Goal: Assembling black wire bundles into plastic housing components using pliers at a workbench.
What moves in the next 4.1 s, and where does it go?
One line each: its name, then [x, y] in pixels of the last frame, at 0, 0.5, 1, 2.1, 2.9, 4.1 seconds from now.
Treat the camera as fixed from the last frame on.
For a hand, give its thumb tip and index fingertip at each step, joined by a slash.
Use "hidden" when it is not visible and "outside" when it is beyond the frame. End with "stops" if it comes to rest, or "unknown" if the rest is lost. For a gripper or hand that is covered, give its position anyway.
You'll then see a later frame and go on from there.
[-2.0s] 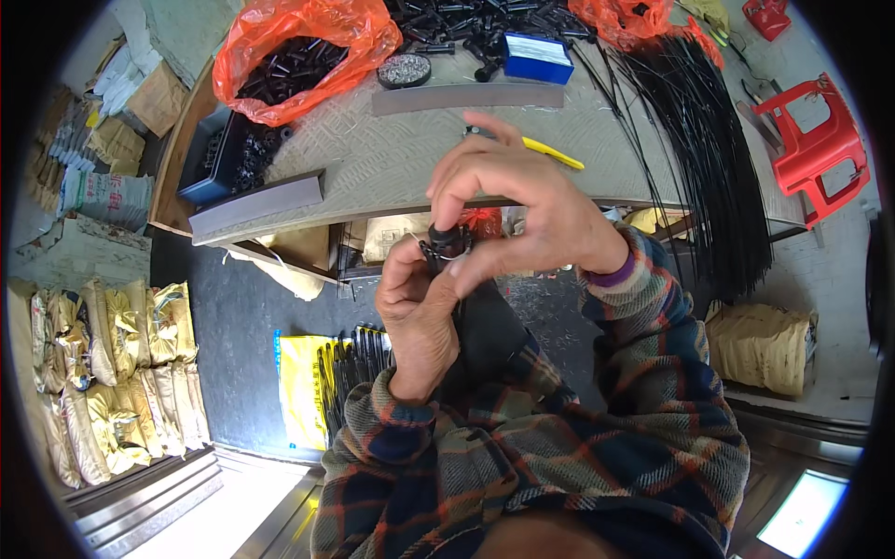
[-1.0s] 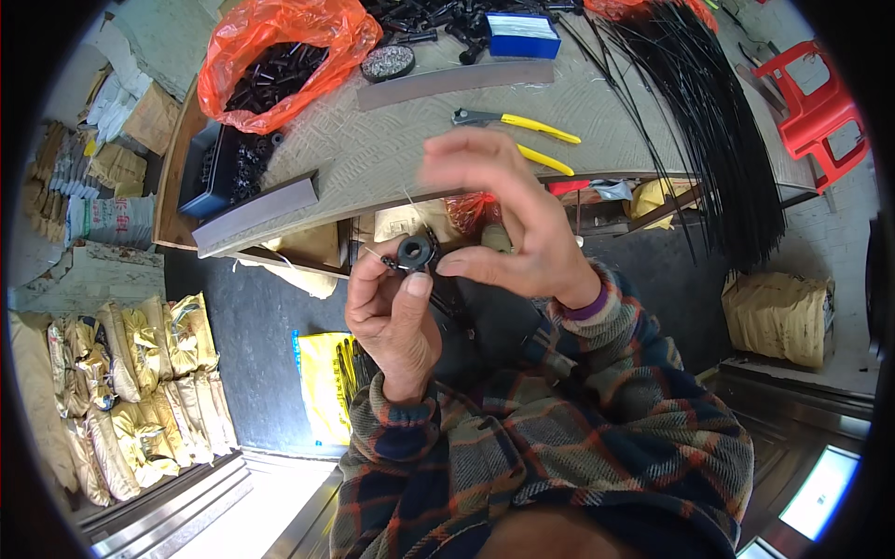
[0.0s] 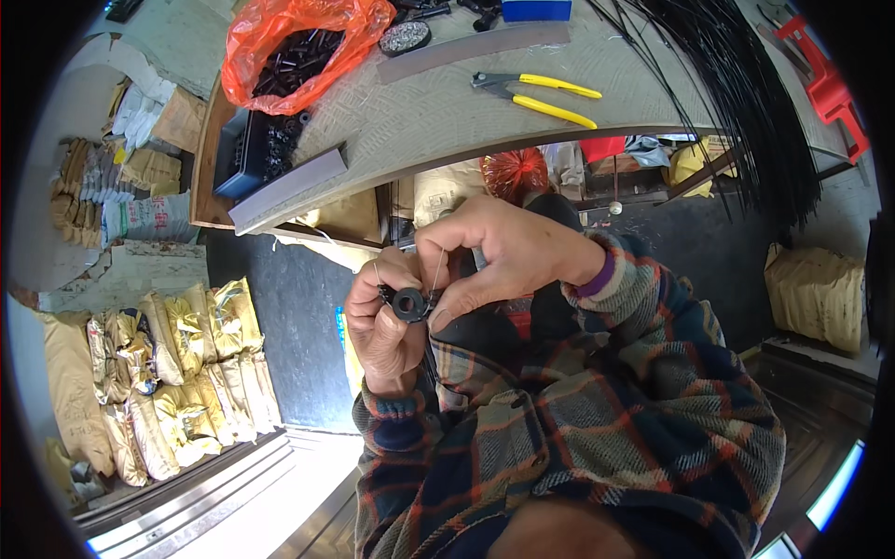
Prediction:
black rib assembly with plastic hub: [410, 306] [405, 289] [417, 314] [400, 299] [397, 303] [481, 342]
yellow-handled pliers: [531, 94] [531, 94] [531, 94] [511, 91] [426, 268] [551, 325]
left hand: [393, 318]/[410, 288] [391, 299]/[396, 273] [403, 328]/[383, 284] [390, 326]/[429, 268] [391, 314]/[417, 283] [512, 389]/[502, 301]
right hand: [440, 329]/[439, 292] [417, 305]/[418, 263] [435, 312]/[426, 284] [529, 102]/[547, 89] [468, 225]/[432, 217] [610, 342]/[576, 301]

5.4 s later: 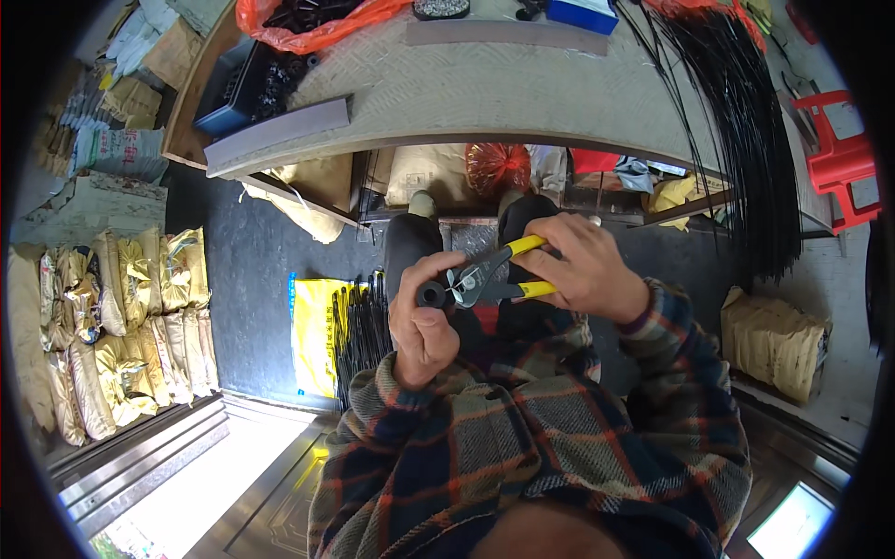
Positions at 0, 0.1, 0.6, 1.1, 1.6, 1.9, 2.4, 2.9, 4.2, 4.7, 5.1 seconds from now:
black rib assembly with plastic hub: [432, 296] [424, 287] [436, 261] [404, 237] [374, 227] [411, 266] [425, 300] [429, 293] [382, 289] [383, 289] [388, 273]
yellow-handled pliers: [503, 273] [492, 269] outside outside [472, 65] [505, 170] [532, 198] [462, 240] [476, 263] [472, 237] [472, 249]
left hand: [424, 316]/[449, 256] [416, 299]/[434, 245] [428, 264]/[455, 237] [397, 236]/[429, 219] [347, 230]/[404, 206] [383, 278]/[435, 243] [399, 317]/[447, 270] [410, 303]/[449, 265] [356, 308]/[403, 266] [367, 308]/[397, 247] [365, 286]/[414, 236]
right hand: [540, 277]/[526, 257] [517, 270]/[512, 252] [469, 24]/[474, 20] [449, 10]/outside [433, 121]/[435, 122] [432, 273]/[435, 255] [453, 308]/[450, 284] [472, 265]/[474, 252] [514, 251]/[504, 236] [519, 222]/[500, 193] [520, 248]/[498, 232]

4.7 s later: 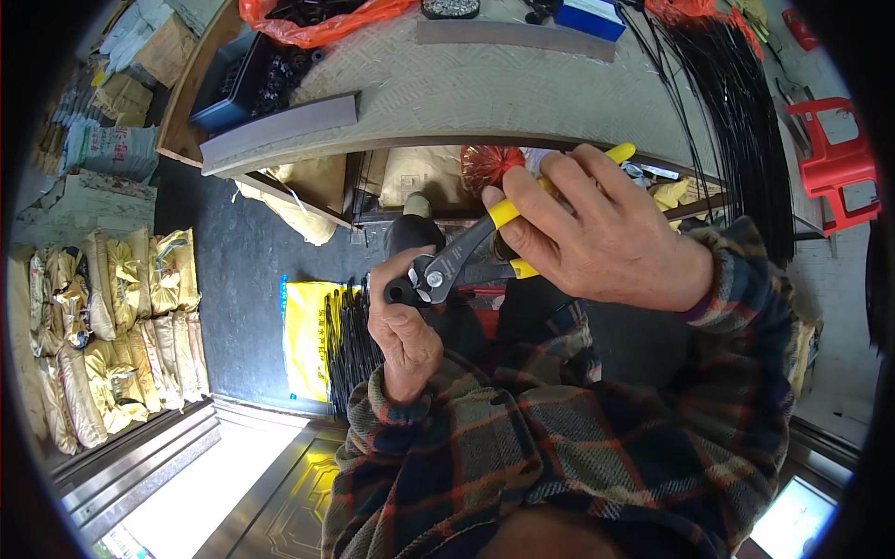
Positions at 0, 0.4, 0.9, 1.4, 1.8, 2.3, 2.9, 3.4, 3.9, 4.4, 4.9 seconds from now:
black rib assembly with plastic hub: [401, 293] [405, 277] [436, 290] [228, 434] hidden hidden hidden hidden hidden hidden hidden
yellow-handled pliers: [489, 240] [486, 253] [540, 271] [591, 100] [609, 103] stops
bundle of black metal ribs: hidden hidden hidden hidden hidden [761, 101] [761, 101] [736, 67] [730, 78] [750, 51] hidden
left hand: [390, 314]/[412, 250] [385, 291]/[429, 238] [420, 310]/[457, 266] outside/[158, 540] [310, 317]/[291, 305] [398, 270]/[388, 252] [463, 293]/[463, 281] [466, 287]/[465, 282] stops
right hand: [542, 227]/[525, 197] [538, 253]/[517, 236] [565, 296]/[561, 278] [599, 114]/[601, 95] [658, 154]/[675, 118] [711, 196]/[715, 154] [668, 106]/[700, 103] [680, 110]/[707, 110] [694, 125]/[703, 113] [694, 74]/[702, 84] [721, 18]/[719, 34]

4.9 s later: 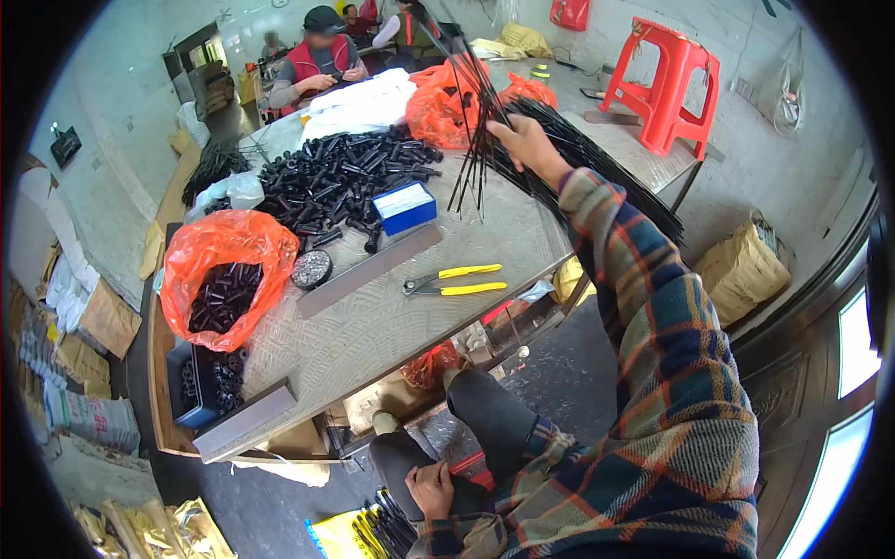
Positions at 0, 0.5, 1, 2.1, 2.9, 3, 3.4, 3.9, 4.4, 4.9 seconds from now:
bundle of black metal ribs: [492, 126] [499, 106] [431, 192] [421, 214] [625, 110] [603, 125] [518, 191] [450, 299] [456, 316] [473, 308]
left hand: [444, 467]/[443, 465] [444, 466]/[441, 465] [495, 275]/[445, 239] [392, 272]/[385, 273] [288, 234]/[302, 227] [275, 243]/[298, 231] [357, 220]/[388, 212] [368, 213]/[380, 216] [358, 238]/[392, 225] [415, 271]/[427, 251]
right hand: [487, 130]/[496, 144] [466, 126]/[468, 122] [418, 193]/[425, 182] [385, 217]/[388, 221] [555, 73]/[527, 79] [519, 100]/[504, 106] [430, 192]/[444, 185] [447, 383]/[436, 372] [451, 355]/[439, 357] [436, 320]/[424, 321]

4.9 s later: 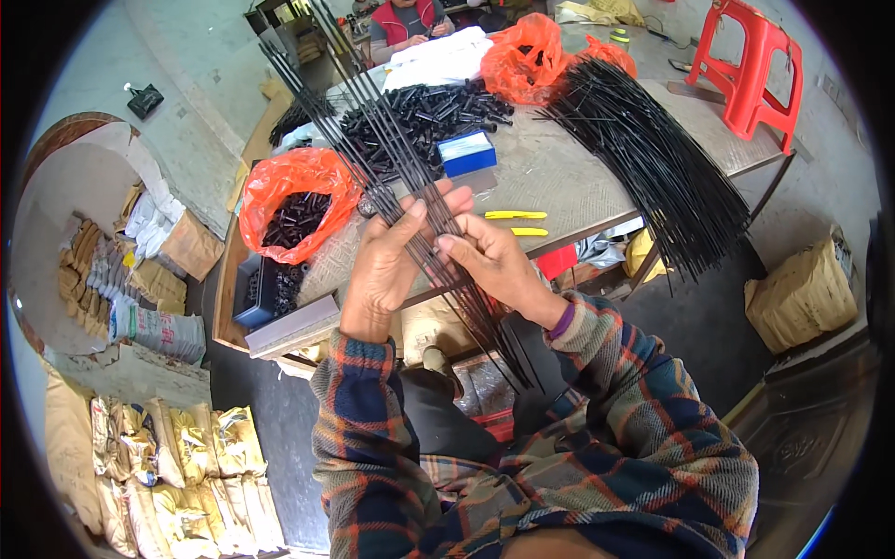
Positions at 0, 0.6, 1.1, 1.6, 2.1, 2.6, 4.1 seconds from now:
bundle of black metal ribs: [417, 217] [389, 234] [390, 225] [390, 281] [411, 254] [414, 279] [420, 273]
left hand: [419, 198]/[444, 185] [404, 205]/[402, 184] [407, 211]/[401, 182] [362, 261]/[350, 236] [407, 287]/[409, 274] [390, 285]/[378, 224] [431, 287]/[423, 242]
right hand: [442, 245]/[435, 246] [465, 89]/[475, 98] [530, 201]/[534, 196] [419, 324]/[408, 331] [430, 295]/[416, 309] [445, 340]/[436, 345] [429, 186]/[440, 199]

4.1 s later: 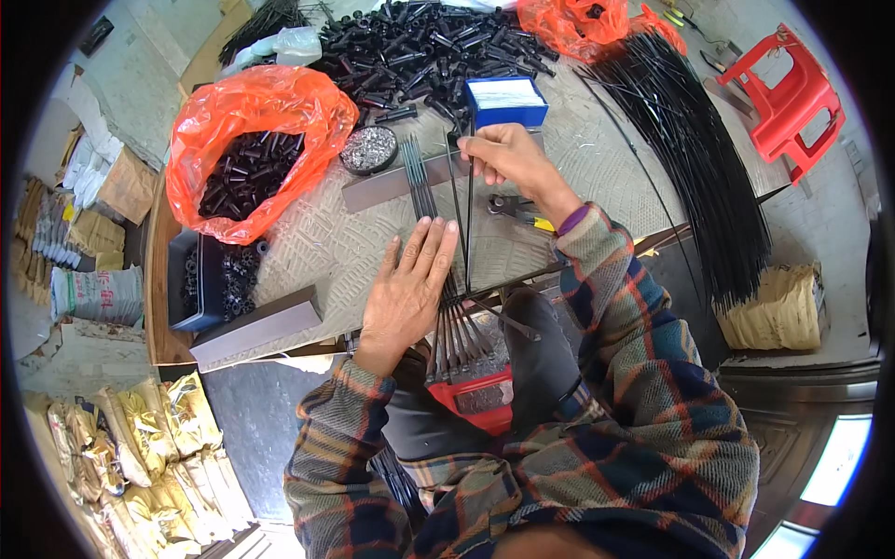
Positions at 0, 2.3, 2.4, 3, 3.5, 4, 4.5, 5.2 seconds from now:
bundle of black metal ribs: [441, 266] [441, 258] [441, 260] [443, 263] [444, 266] [435, 269] [448, 291] [450, 290]
thin silver tie wire: hidden hidden hidden hidden hidden hidden [493, 63] [432, 157]
left hand: [454, 286]/[452, 225] [464, 298]/[448, 225] [474, 308]/[451, 227] [472, 310]/[451, 226] [455, 298]/[459, 228] [471, 307]/[446, 229] [486, 342]/[462, 259] [486, 341]/[458, 259]
right hand: [462, 141]/[473, 161] [449, 135]/[433, 135] [446, 134]/[434, 135] [436, 136]/[431, 134] [452, 131]/[454, 129] [455, 94]/[449, 88] [505, 86]/[504, 86] [456, 148]/[447, 153]

